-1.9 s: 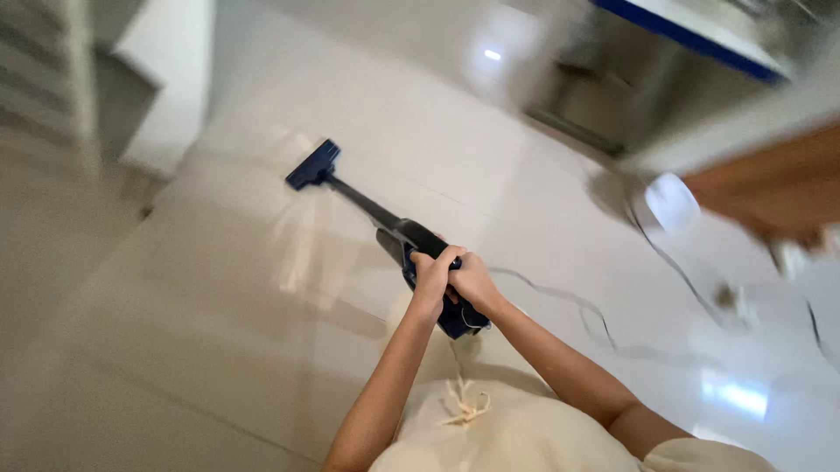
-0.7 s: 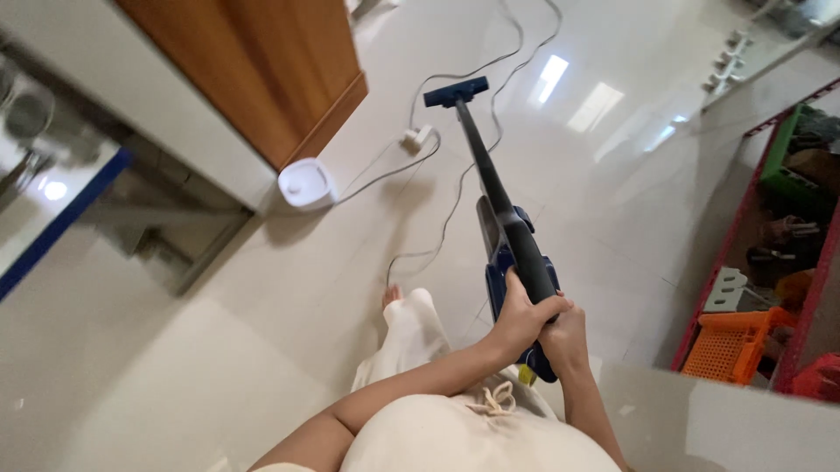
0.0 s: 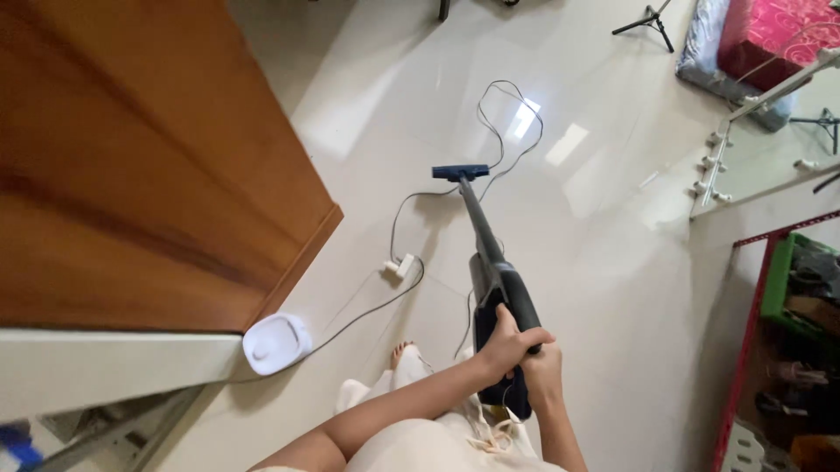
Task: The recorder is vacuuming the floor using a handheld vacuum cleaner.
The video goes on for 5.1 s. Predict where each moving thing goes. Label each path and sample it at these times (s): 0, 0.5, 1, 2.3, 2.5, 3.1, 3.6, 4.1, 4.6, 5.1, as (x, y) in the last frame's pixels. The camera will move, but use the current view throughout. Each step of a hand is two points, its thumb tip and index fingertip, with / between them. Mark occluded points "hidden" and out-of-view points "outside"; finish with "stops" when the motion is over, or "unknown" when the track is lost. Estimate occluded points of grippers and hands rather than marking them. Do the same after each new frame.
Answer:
blue and black stick vacuum cleaner: (496, 269) (501, 155) (478, 85) outside outside outside outside outside outside outside
left hand: (550, 332)/(521, 316) (540, 174)/(516, 183) (516, 99)/(495, 114) outside/(473, 1) outside outside outside outside outside outside
right hand: (516, 350)/(513, 348) (515, 199)/(514, 203) (496, 129)/(494, 129) outside/(472, 1) outside outside outside (583, 7)/(584, 6) outside outside

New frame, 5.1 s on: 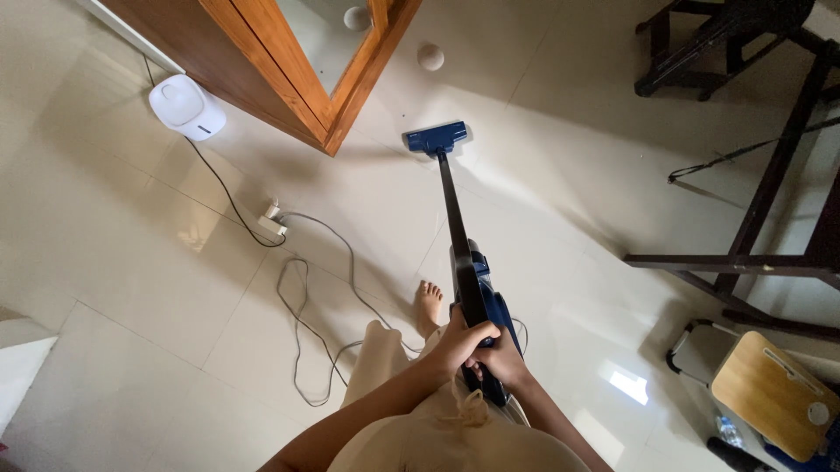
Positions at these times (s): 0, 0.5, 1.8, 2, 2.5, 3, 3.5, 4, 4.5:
blue and black stick vacuum cleaner: (466, 260) (467, 236) (402, 305) (372, 364) (348, 375) (340, 356) (327, 323) (359, 213) (367, 194)
left hand: (494, 328)/(476, 315) (496, 296)/(484, 287) (422, 350)/(411, 338) (396, 422)/(396, 399) (365, 429)/(375, 413) (385, 403)/(377, 386) (350, 387)/(344, 352) (367, 262)/(358, 256) (381, 244)/(367, 230)
right hand: (470, 355)/(472, 356) (475, 328)/(476, 326) (412, 377)/(416, 378) (387, 443)/(390, 440) (355, 445)/(358, 447) (360, 420)/(358, 420) (324, 392)/(322, 393) (356, 276)/(359, 269) (365, 258)/(361, 258)

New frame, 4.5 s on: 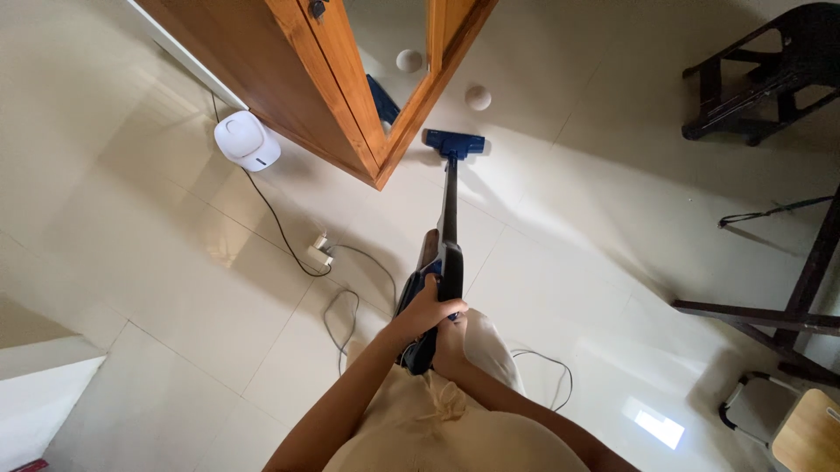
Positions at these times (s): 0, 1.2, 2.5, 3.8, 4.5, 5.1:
blue and black stick vacuum cleaner: (444, 249) (489, 198) (458, 454) (586, 152) (628, 201) (668, 371)
left hand: (466, 307)/(446, 288) (579, 251)/(547, 224) outside (607, 185)/(589, 183) (674, 243)/(643, 253) (750, 451)/(703, 464)
right hand: (435, 311)/(429, 310) (517, 256)/(509, 253) outside (557, 206)/(559, 204) (620, 253)/(615, 260) (672, 434)/(664, 442)

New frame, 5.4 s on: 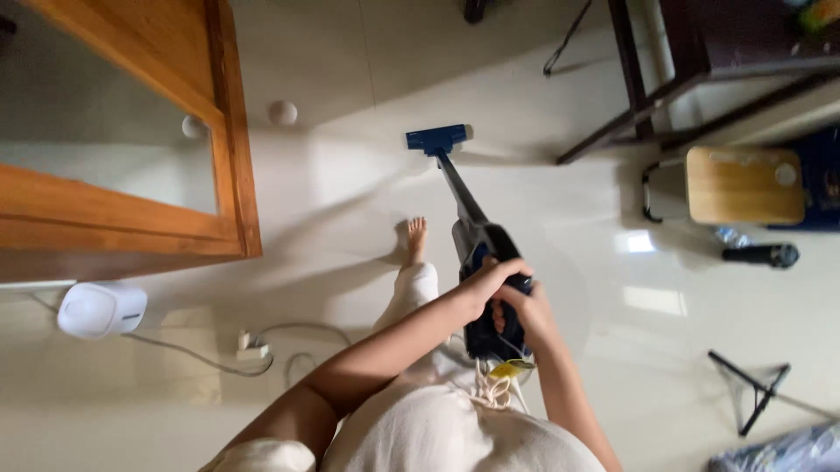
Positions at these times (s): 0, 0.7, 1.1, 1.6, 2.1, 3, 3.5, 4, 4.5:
blue and black stick vacuum cleaner: (478, 236) (439, 10) outside (511, 48) (553, 109) (517, 15) outside outside outside
left hand: (529, 267)/(524, 286) (469, 36)/(456, 47) outside/(469, 2) (561, 62)/(540, 90) (589, 131)/(569, 151) (525, 50)/(506, 60) (535, 19)/(524, 32) (529, 5)/(515, 3) (510, 30)/(500, 20)
right hand: (497, 287)/(499, 296) (444, 64)/(443, 65) (458, 20)/(461, 24) (520, 91)/(522, 104) (540, 146)/(541, 157) (490, 55)/(489, 56) (506, 20)/(507, 22) (498, 21)/(503, 21) (486, 35)/(497, 41)

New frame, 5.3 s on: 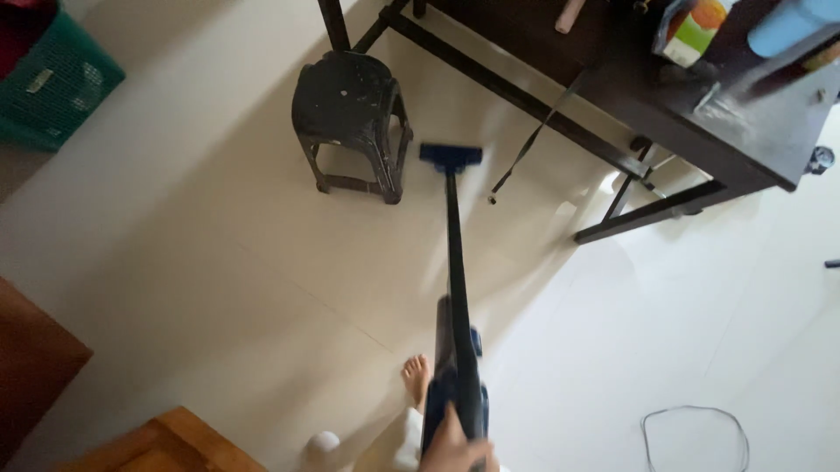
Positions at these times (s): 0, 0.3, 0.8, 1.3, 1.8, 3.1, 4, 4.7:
blue and black stick vacuum cleaner: (458, 334) (451, 357) (430, 229) (407, 182) (420, 210) (461, 259) (470, 228) (464, 381)
left hand: (486, 437)/(453, 399) outside/(436, 439) (432, 297)/(410, 270) (393, 239)/(384, 218) (418, 276)/(399, 246) (447, 327)/(435, 295) (453, 287)/(446, 266) outside/(441, 450)

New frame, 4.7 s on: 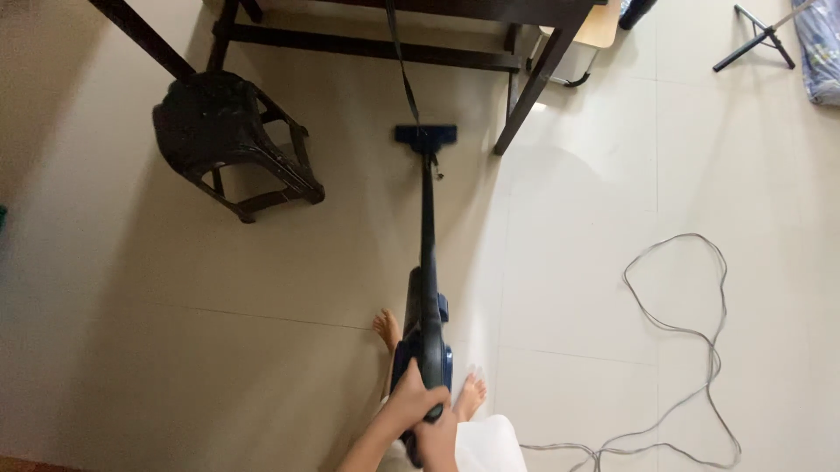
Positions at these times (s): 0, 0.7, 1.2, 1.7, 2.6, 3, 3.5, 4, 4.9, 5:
blue and black stick vacuum cleaner: (427, 302) (437, 249) (431, 178) (438, 179) (618, 411) (466, 381) (348, 338) (255, 267) (544, 341) (612, 360)
left hand: (446, 392)/(429, 366) (443, 325)/(428, 305) (428, 240)/(420, 229) (438, 239)/(426, 228) (711, 458)/(703, 460) (544, 408)/(547, 396) (415, 341)/(420, 328) (322, 250)/(310, 245) (557, 324)/(584, 304) (628, 338)/(654, 315)
right hand: (410, 413)/(424, 395) (411, 338)/(420, 331) (400, 249)/(406, 243) (411, 255)/(416, 249) outside (587, 466)/(582, 445) (453, 376)/(447, 367) (336, 272)/(336, 266) (619, 337)/(612, 331) (692, 352)/(682, 343)

